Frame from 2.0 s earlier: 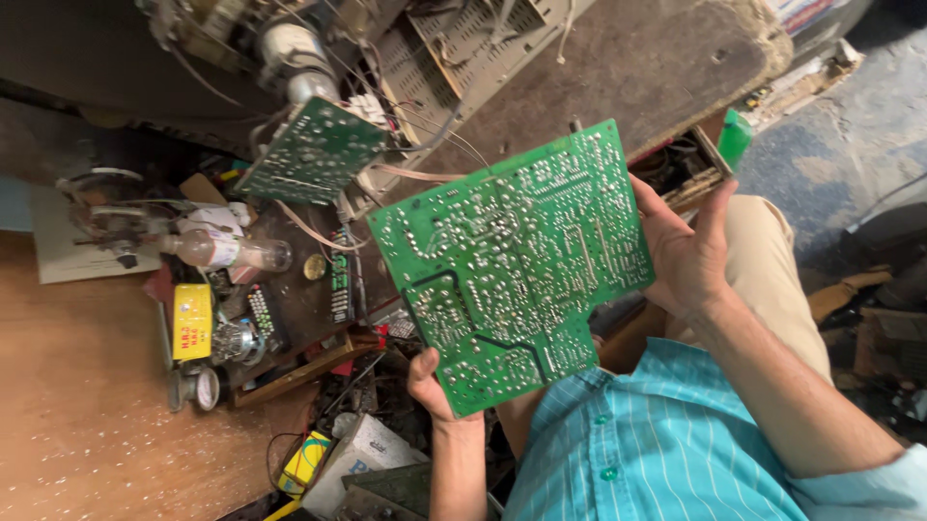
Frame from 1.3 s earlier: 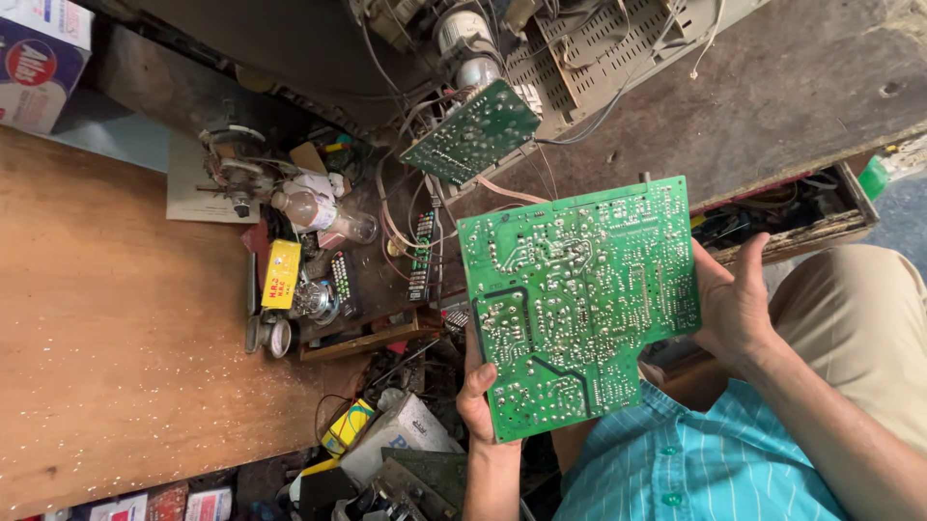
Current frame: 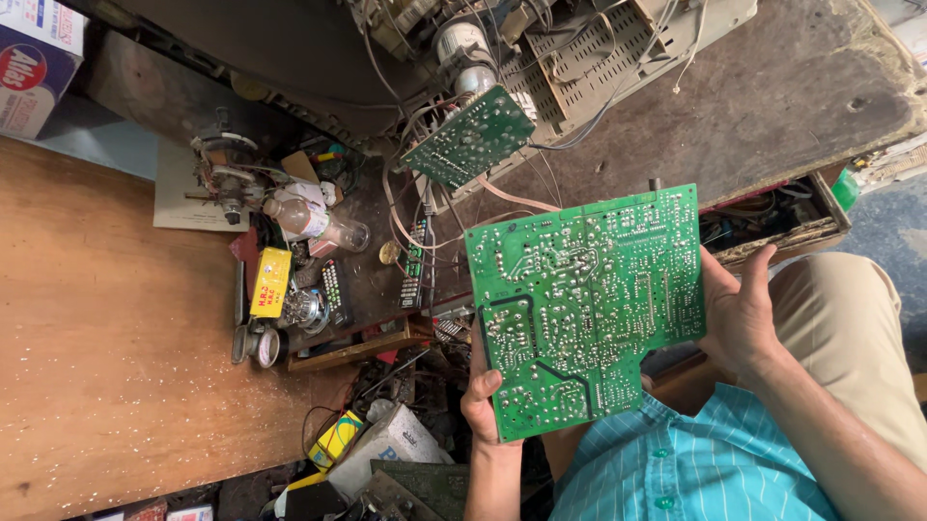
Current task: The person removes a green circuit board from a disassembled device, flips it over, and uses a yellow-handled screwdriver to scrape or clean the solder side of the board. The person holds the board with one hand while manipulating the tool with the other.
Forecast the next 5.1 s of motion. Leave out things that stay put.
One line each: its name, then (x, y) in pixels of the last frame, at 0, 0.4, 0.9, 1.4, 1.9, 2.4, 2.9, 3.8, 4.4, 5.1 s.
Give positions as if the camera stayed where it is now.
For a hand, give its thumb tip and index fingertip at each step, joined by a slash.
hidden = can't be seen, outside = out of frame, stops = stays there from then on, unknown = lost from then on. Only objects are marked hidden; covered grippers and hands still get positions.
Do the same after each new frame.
large green circuit board: (585, 307) (586, 311) (588, 311) (590, 313) (587, 310) (590, 311) (584, 323) (670, 311) (621, 282) (564, 338)
dark power cord: hidden hidden hidden hidden hidden hidden hidden (417, 387) (417, 387) (621, 380)
left hand: (495, 375)/(497, 298) (502, 374)/(496, 299) (502, 370)/(495, 299) (506, 373)/(496, 297) (501, 370)/(495, 298) (497, 362)/(497, 297) (552, 422)/(495, 316) (625, 481)/(566, 322) (513, 343)/(537, 292) (461, 333)/(507, 314)
right hand: (776, 242)/(662, 231) (773, 243)/(660, 236) (772, 242)/(660, 236) (763, 244)/(660, 244) (773, 242)/(663, 237) (762, 237)/(664, 238) (620, 292)/(596, 263) (633, 300)/(596, 283) (807, 198)/(724, 205) (681, 369)/(676, 350)

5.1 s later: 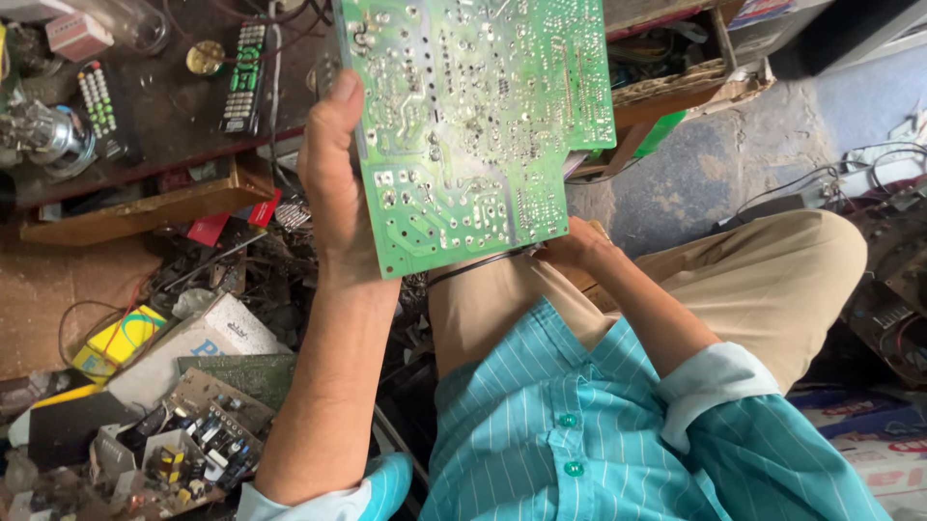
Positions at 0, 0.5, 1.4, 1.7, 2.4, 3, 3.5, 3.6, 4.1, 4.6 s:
large green circuit board: (475, 116) (432, 103) (436, 60) (439, 38) (472, 27) (529, 108) (504, 85) (503, 86) (516, 70) (523, 64)
yellow-handled screwdriver: (579, 82) (579, 82) (579, 82) (579, 82) (579, 82) hidden hidden hidden (639, 163) outside
dark power cord: (485, 262) (455, 290) (294, 122) stops
left hand: (346, 92)/(404, 90) (269, 55)/(331, 63) outside/(356, 9) outside outside (418, 98)/(441, 96) (400, 92)/(423, 88) (398, 90)/(418, 87) (404, 62)/(430, 62) (415, 52)/(440, 46)
right hand: (534, 256)/(530, 240) (438, 363)/(423, 356) (836, 378)/(821, 319) outside (865, 246)/(843, 188) (569, 158)/(555, 156) (537, 153)/(530, 156) (531, 170)/(526, 172) (604, 187)/(595, 190) (630, 176)/(645, 135)

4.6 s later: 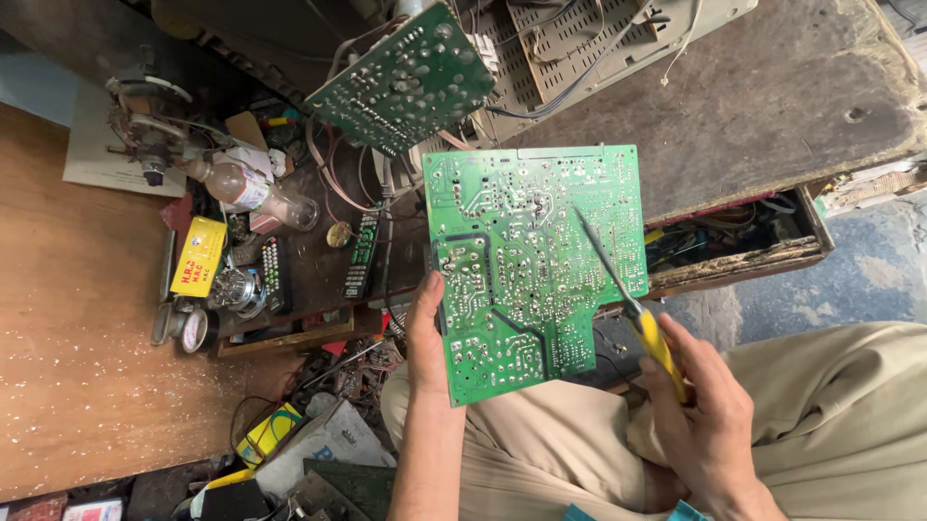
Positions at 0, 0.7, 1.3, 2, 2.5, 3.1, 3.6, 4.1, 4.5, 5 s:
yellow-handled screwdriver: (637, 314) (580, 299) (579, 287) (585, 271) (593, 269) (591, 276) (585, 279) (607, 274) (580, 290) (566, 298)
right hand: (651, 368)/(666, 329) (599, 346)/(601, 310) (603, 331)/(605, 293) (624, 303)/(616, 267) (628, 299)/(620, 263) (622, 309)/(616, 272) (616, 312)/(610, 276) (637, 311)/(635, 275) (614, 328)/(612, 288) (598, 337)/(594, 301)

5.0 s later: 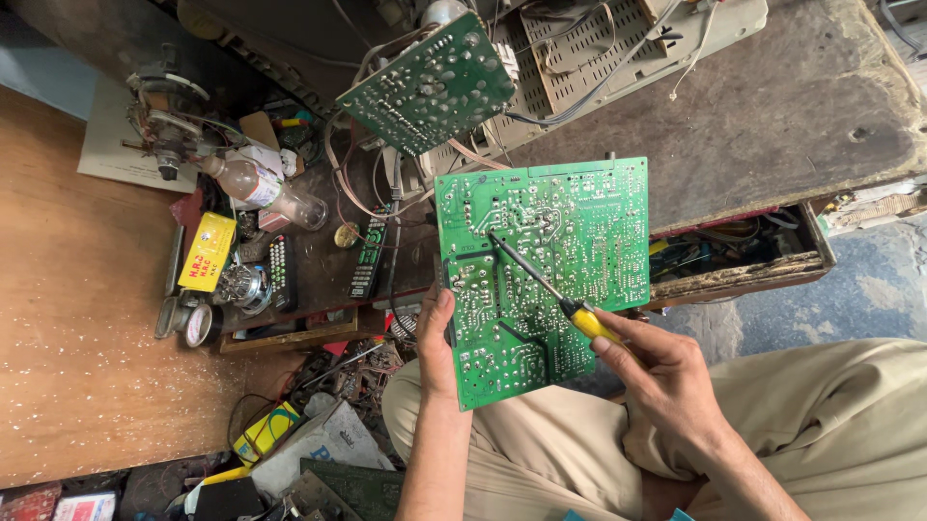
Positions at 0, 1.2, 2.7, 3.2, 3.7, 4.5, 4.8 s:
large green circuit board: (542, 276) (542, 275) (539, 276) (539, 275) (539, 280) (560, 277) (560, 278)
yellow-handled screwdriver: (571, 308) (574, 311) (568, 286) (563, 285) (565, 286) (591, 287) (593, 287)
left hand: (446, 291)/(463, 262) (445, 290)/(461, 261) (443, 293)/(459, 268) (443, 294)/(462, 268) (435, 296)/(431, 268) (456, 244)/(454, 237) (454, 240)/(441, 229)
right hand: (601, 347)/(598, 310) (601, 349)/(601, 314) (604, 328)/(601, 285) (600, 327)/(595, 286) (606, 315)/(592, 288) (633, 320)/(623, 289) (635, 321)/(625, 287)

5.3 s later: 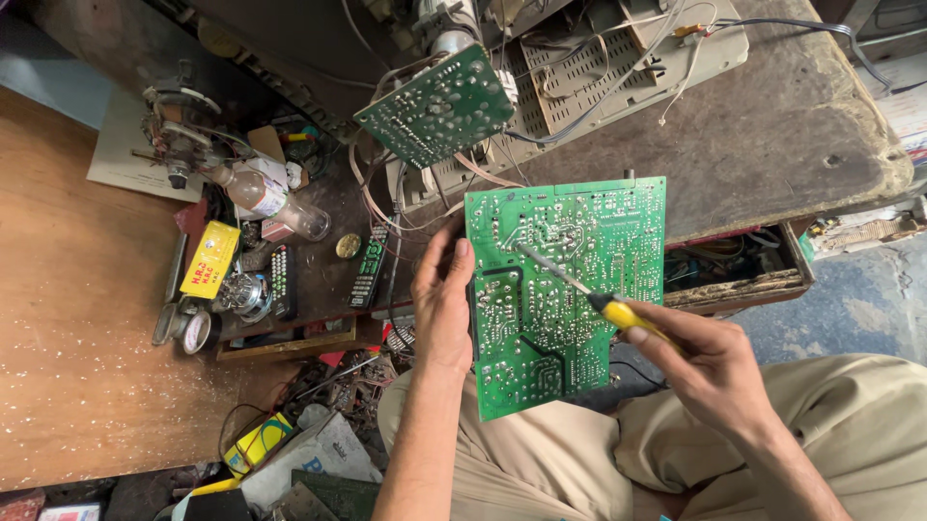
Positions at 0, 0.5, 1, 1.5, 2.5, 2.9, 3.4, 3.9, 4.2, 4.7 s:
left hand: (463, 243)/(465, 216) (465, 248)/(472, 221) (461, 239)/(478, 224) (466, 221)/(483, 210) (473, 220)/(490, 208) (475, 221)/(495, 215) (480, 226)/(502, 219) (482, 220)/(507, 217) (483, 222)/(500, 218) (482, 225)/(498, 209)

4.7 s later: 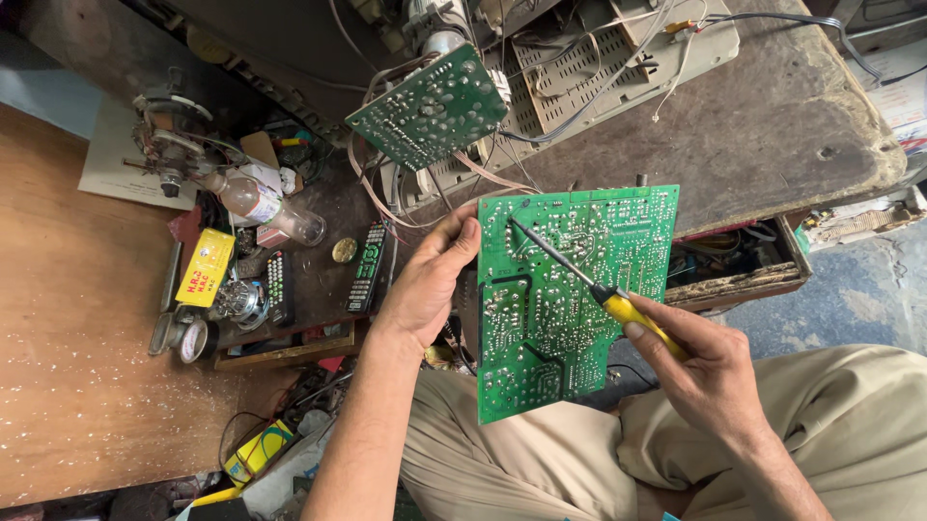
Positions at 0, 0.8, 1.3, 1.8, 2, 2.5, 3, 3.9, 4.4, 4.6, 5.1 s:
yellow-handled screwdriver: (601, 294) (595, 296) (588, 302) (593, 302) (578, 303) (577, 300) (586, 287) (593, 271) (596, 280) (587, 286) (587, 286)
right hand: (634, 336)/(635, 298) (627, 337)/(629, 301) (618, 343)/(621, 308) (620, 343)/(626, 307) (608, 345)/(609, 309) (610, 342)/(609, 307) (621, 332)/(621, 293) (629, 302)/(622, 266) (631, 317)/(628, 279) (622, 320)/(617, 285) (621, 320)/(617, 285)

